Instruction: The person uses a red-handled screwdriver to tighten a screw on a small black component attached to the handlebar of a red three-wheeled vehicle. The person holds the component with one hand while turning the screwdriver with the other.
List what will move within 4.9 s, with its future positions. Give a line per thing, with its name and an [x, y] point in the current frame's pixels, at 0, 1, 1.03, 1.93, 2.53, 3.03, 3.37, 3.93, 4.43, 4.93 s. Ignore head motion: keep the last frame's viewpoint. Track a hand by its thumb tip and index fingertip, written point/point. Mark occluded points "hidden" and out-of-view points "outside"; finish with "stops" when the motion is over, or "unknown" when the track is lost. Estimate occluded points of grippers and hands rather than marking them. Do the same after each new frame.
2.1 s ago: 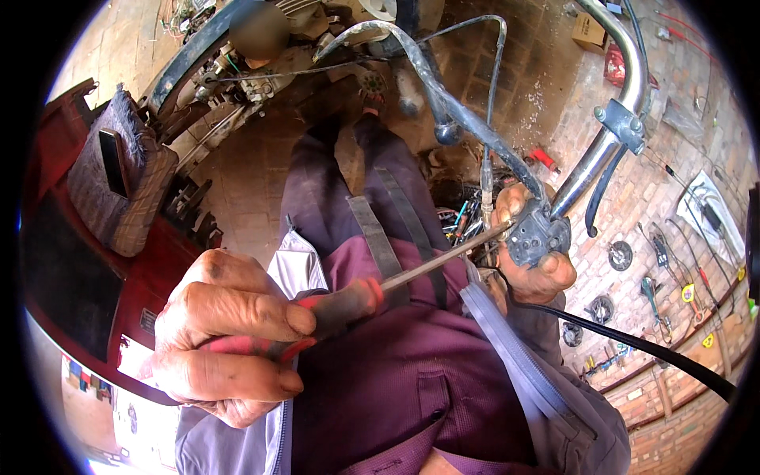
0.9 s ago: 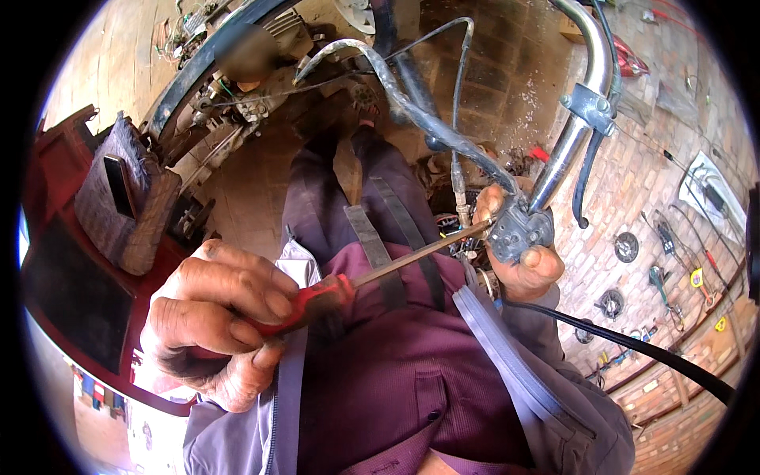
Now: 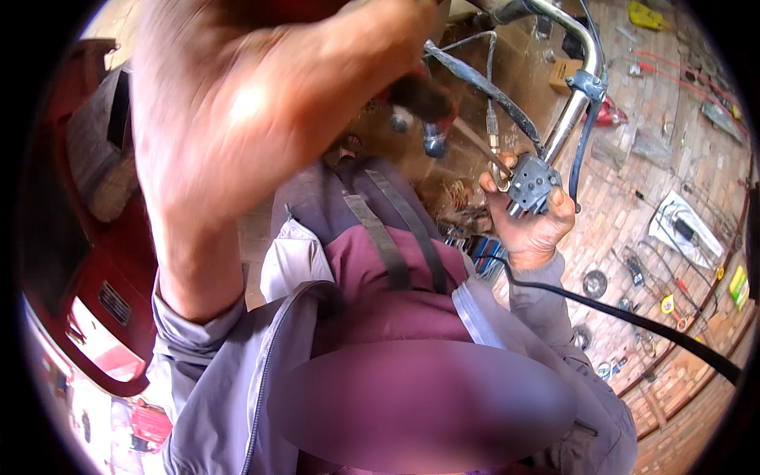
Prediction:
red-handled screwdriver: [437, 112] hidden hidden hidden [597, 120] [499, 29] outside [546, 25] [551, 33] hidden
small black handlebar switch housing: [532, 184] [534, 185] [534, 190] [542, 130] [531, 133] [520, 137] [517, 137] [513, 139] stops
left hand: outside [681, 259]/[692, 226] [682, 261]/[693, 230] unknown
right hand: [567, 196]/[523, 148] [574, 198]/[524, 150] [574, 200]/[525, 152] [582, 143]/[537, 101] [563, 142]/[516, 108] [548, 146]/[495, 111] [534, 150]/[491, 111] [522, 150]/[493, 110] [517, 148]/[491, 106] [518, 149]/[494, 102]

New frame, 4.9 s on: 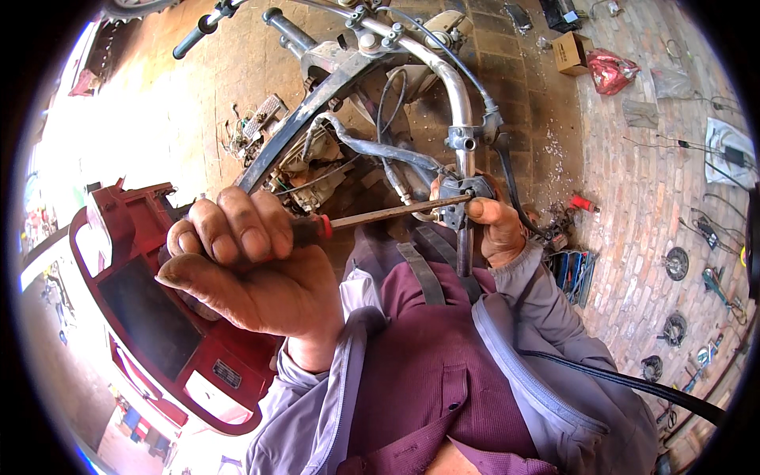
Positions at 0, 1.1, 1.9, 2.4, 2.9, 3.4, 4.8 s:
red-handled screwdriver: hidden [342, 251] [313, 265] [303, 262] [290, 237] [299, 233] [314, 209]
small black handlebar switch housing: [464, 198] [463, 200] [464, 205] [456, 204] [448, 189] [461, 181] [460, 181]
right hand: [470, 209]/[445, 171] [471, 211]/[446, 169] [466, 214]/[446, 177] [464, 216]/[452, 163] [456, 186]/[446, 163] [461, 173]/[451, 152] [465, 170]/[451, 158]

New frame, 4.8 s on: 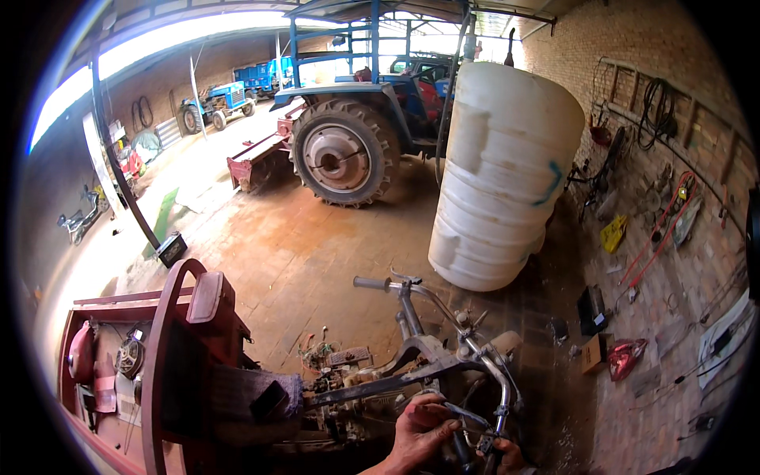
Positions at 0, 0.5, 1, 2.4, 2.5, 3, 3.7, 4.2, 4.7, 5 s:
red-handled screwdriver: [432, 418] [423, 429] [425, 433] [437, 429] [442, 432] [438, 419] [427, 419] [428, 414] [434, 427] [434, 428]
left hand: [454, 424]/[444, 407] [460, 436]/[442, 424] [462, 443]/[460, 428] [471, 442]/[456, 414] [474, 451]/[454, 406] [419, 424]/[426, 400] [407, 421]/[413, 403] [413, 411]/[413, 396] [435, 433]/[406, 397] [430, 435]/[409, 409]

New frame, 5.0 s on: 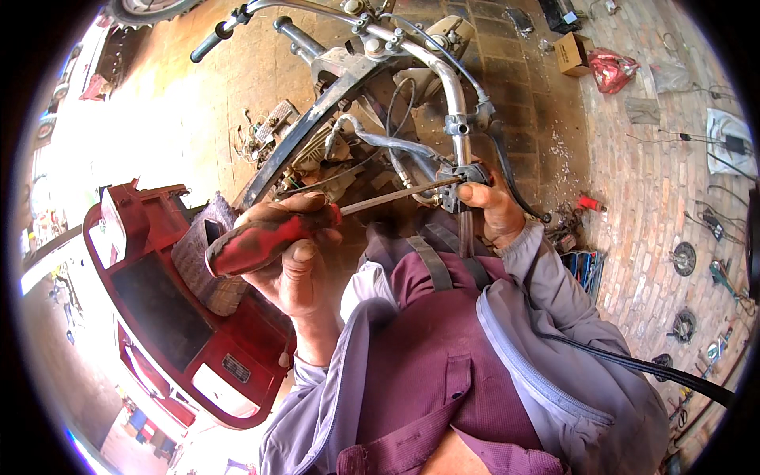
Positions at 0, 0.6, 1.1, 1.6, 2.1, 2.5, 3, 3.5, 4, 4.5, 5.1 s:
red-handled screwdriver: [318, 220] [317, 206] [321, 220] [315, 220] [314, 218] [311, 204] [311, 220] [320, 231] [319, 226] stops
left hand: [303, 250]/[268, 202] [297, 233]/[274, 188] [318, 218]/[273, 198] [214, 282]/[205, 205] [239, 264]/[222, 223] [243, 235]/[222, 198] [235, 227]/[233, 210] [276, 282]/[235, 243] [267, 259]/[230, 221] [248, 240]/[228, 219] [254, 244]/[238, 215]

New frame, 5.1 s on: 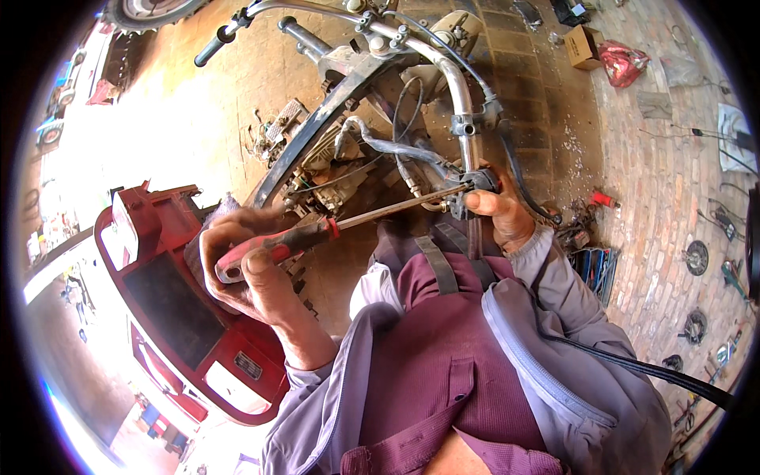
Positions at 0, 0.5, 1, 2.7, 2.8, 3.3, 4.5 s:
red-handled screwdriver: [318, 232] [317, 230] [316, 230] [310, 229] [324, 222] [311, 205] [324, 209]
small black handlebar switch housing: [474, 189] [473, 190] [474, 190] [477, 188] [490, 189] [486, 184] [483, 189]
left hand: [258, 252]/[244, 221] [256, 267]/[247, 224] [249, 261]/[253, 223] [283, 245]/[268, 207] [331, 238]/[292, 203] [331, 189]/[300, 158] [332, 235]/[316, 177]
right hand: [469, 197]/[459, 178] [469, 199]/[458, 176] [470, 198]/[459, 177] [477, 196]/[468, 173] [496, 194]/[473, 169] [500, 181]/[472, 162] [492, 191]/[468, 170]

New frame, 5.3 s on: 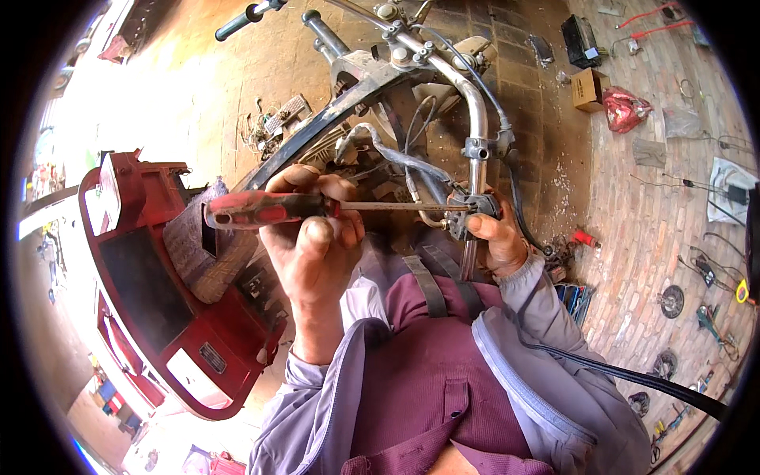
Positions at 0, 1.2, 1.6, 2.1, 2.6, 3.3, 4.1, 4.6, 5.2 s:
red-handled screwdriver: [321, 207] [314, 232] [323, 220] [315, 230] [316, 233] [322, 214] [321, 224] [318, 245] [320, 235]
left hand: [322, 216]/[302, 163] [335, 212]/[308, 224] [321, 241]/[287, 180] [316, 205]/[296, 194] [312, 246]/[282, 206] [313, 244]/[290, 187] [307, 248]/[305, 195] [345, 230]/[301, 199] [311, 254]/[288, 188]

